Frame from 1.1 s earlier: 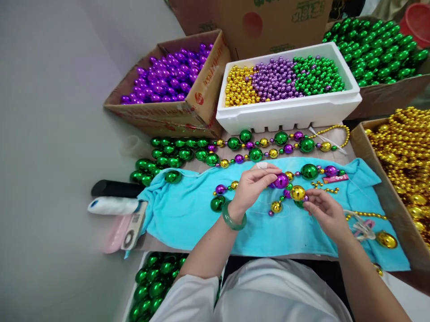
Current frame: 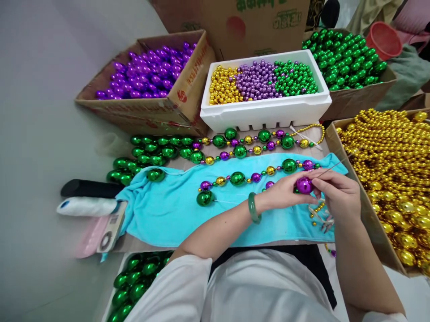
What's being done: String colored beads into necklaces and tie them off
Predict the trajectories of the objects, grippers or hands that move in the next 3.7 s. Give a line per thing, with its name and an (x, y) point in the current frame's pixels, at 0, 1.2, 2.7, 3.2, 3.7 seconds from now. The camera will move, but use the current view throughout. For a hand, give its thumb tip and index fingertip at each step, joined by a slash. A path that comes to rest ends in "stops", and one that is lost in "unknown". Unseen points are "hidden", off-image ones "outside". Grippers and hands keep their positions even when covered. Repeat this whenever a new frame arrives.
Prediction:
multicolored bead necklace: (259, 183) (261, 186) (250, 188) stops
long beading needle: (325, 171) (360, 142) hidden (327, 143) (306, 167)
medium purple bead: (304, 185) (309, 187) (266, 194) stops
medium gold bead: hidden (298, 207) (248, 191) stops
left hand: (320, 201)/(321, 172) (324, 196)/(320, 184) (265, 164)/(266, 156) (252, 100)/(246, 94) (267, 110)/(271, 104)
right hand: (313, 180)/(314, 183) (334, 167)/(326, 170) unknown

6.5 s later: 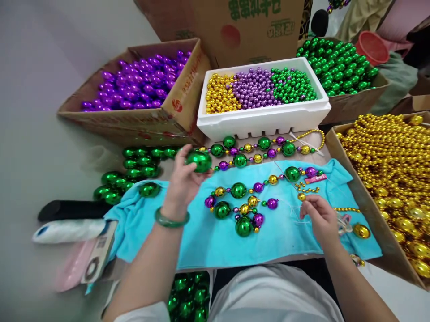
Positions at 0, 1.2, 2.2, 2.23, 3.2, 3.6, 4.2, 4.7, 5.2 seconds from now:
long beading needle: (289, 181) (281, 196) (281, 180) (280, 178) (278, 187) (284, 182) (293, 176) (290, 179) (292, 181)
small gold bead: (302, 197) (297, 211) (300, 203) (299, 202) hidden hidden (316, 200) stops
large green bead: (199, 161) (255, 173) (292, 192) (292, 192) (288, 194) (294, 188) (306, 189) stops
left hand: (200, 164)/(194, 147) (249, 172)/(251, 170) (287, 183)/(295, 182) (287, 183)/(295, 182) (270, 99)/(270, 95) (267, 92)/(267, 91) (273, 155)/(277, 148) (271, 160)/(273, 154) (276, 165)/(277, 155)
right hand: (307, 203)/(305, 204) (303, 220)/(301, 219) (301, 205)/(300, 208) (301, 205)/(300, 207) (300, 201)/(298, 204) (304, 197)/(302, 198) (320, 207)/(320, 205) (319, 211)/(319, 211) (321, 211)/(321, 209)

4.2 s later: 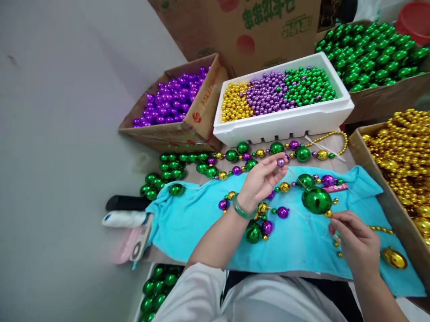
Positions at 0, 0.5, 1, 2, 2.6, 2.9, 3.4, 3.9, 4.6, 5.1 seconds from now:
long beading needle: (302, 184) (298, 188) (301, 190) (299, 189) (298, 191) (322, 205) (351, 191) (407, 188) (344, 192) (319, 194)
small gold bead: (329, 214) (326, 216) (329, 216) (328, 216) (315, 215) (305, 214) (289, 212) stops
large green bead: (316, 200) (313, 204) (315, 203) (314, 204) (309, 207) (317, 226) (338, 222) (322, 213) (302, 208) (302, 208)
small purple bead: (280, 163) (278, 167) (279, 170) (279, 171) (298, 192) (305, 196) (316, 200) (325, 204) hidden hidden
left hand: (278, 163)/(282, 156) (275, 169)/(276, 163) (279, 175)/(280, 164) (281, 178)/(277, 156) (302, 191)/(300, 194) (327, 204)/(328, 207) (353, 175)/(349, 174) (327, 223)/(331, 212) outside outside
right hand: (332, 222)/(332, 220) (330, 227)/(330, 227) (333, 227)/(333, 224) (333, 228)/(331, 225) (319, 222)/(320, 212) (323, 222)/(317, 214) (346, 215)/(340, 212) (402, 208)/(400, 208) (317, 201)/(314, 204) (318, 205)/(314, 209)

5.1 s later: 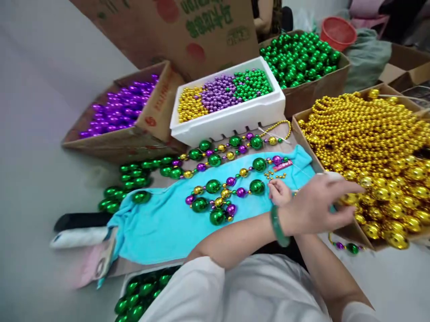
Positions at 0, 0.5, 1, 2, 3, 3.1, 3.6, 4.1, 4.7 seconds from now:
long beading needle: (268, 174) (252, 193) (246, 191) (247, 188) (265, 161) (263, 161) (255, 158) (237, 185) (232, 184)
medium gold bead: (348, 198) (215, 163) (214, 164) (219, 166) (267, 173) (266, 175) (265, 177) (247, 198) (244, 198)
small green bead: hidden hidden hidden hidden hidden hidden (223, 115) (201, 162) (197, 168)
left hand: (356, 208)/(365, 194) (208, 157)/(215, 159) (206, 159)/(214, 160) (216, 166)/(217, 156) (239, 97)/(243, 96) (239, 97)/(243, 96) (218, 111)/(227, 107) (197, 164)/(202, 157) (194, 171)/(195, 156)
right hand: (267, 182)/(267, 187) (263, 210)/(263, 212) (257, 208)/(257, 210) (255, 203)/(254, 203) (265, 184)/(268, 184) (265, 184)/(267, 185) (266, 187)/(266, 185) (253, 208)/(251, 208) (249, 209)/(250, 210)

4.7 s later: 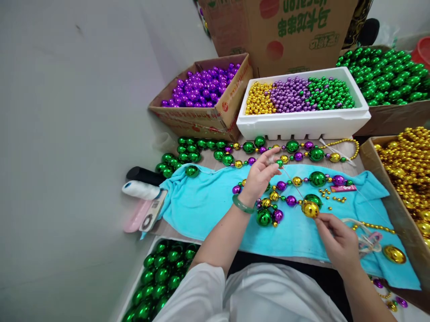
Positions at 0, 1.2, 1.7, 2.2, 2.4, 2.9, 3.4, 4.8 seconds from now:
multicolored bead necklace: (276, 193) (276, 193) (275, 192) (274, 194) (272, 191) (270, 190) (267, 191) (259, 189)
long beading needle: (297, 189) (328, 187) (392, 191) (406, 142) (410, 129) (338, 208) (389, 181) hidden
large green bead: (313, 200) (313, 200) (301, 219) (292, 220) stops
medium gold bead: (310, 208) (325, 218) (317, 223) (309, 228) (310, 226) (318, 219) hidden hidden
small green bead: (279, 164) hidden hidden hidden hidden hidden (330, 211) hidden
left hand: (280, 166)/(279, 150) (331, 177)/(330, 182) (339, 217)/(334, 225) (330, 215)/(327, 222) (331, 213)/(328, 222) (350, 213)/(336, 220) (332, 219)/(326, 212) (315, 211)/(308, 215)
right hand: (318, 222)/(315, 223) (327, 197)/(325, 198) (421, 173)/(394, 168) outside (420, 182)/(407, 160) (344, 211)/(338, 214) (408, 193)/(403, 185) unknown

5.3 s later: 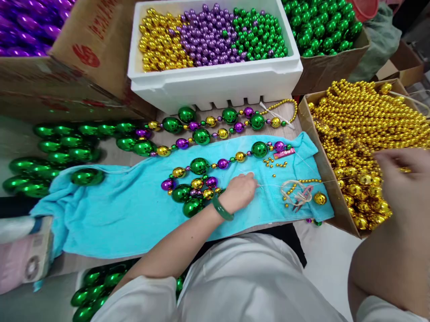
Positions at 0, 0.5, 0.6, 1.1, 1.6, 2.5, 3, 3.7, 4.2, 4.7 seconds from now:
left hand: (258, 185)/(252, 189) (269, 180)/(264, 185) (272, 177)/(266, 183) (275, 168)/(275, 171) (279, 165)/(274, 163) (155, 181)/(152, 173) (148, 176)/(131, 172) (142, 186)/(135, 178) (149, 185)/(124, 185) (134, 190)/(123, 189)
right hand: (375, 157)/(373, 156) (295, 156)/(295, 153) (293, 153)/(293, 152) (282, 149)/(282, 154) (283, 150)/(286, 155) (276, 148)/(279, 152) (276, 146)/(277, 149) (278, 144)/(279, 149) (279, 145)/(280, 149) (286, 145)/(286, 148)

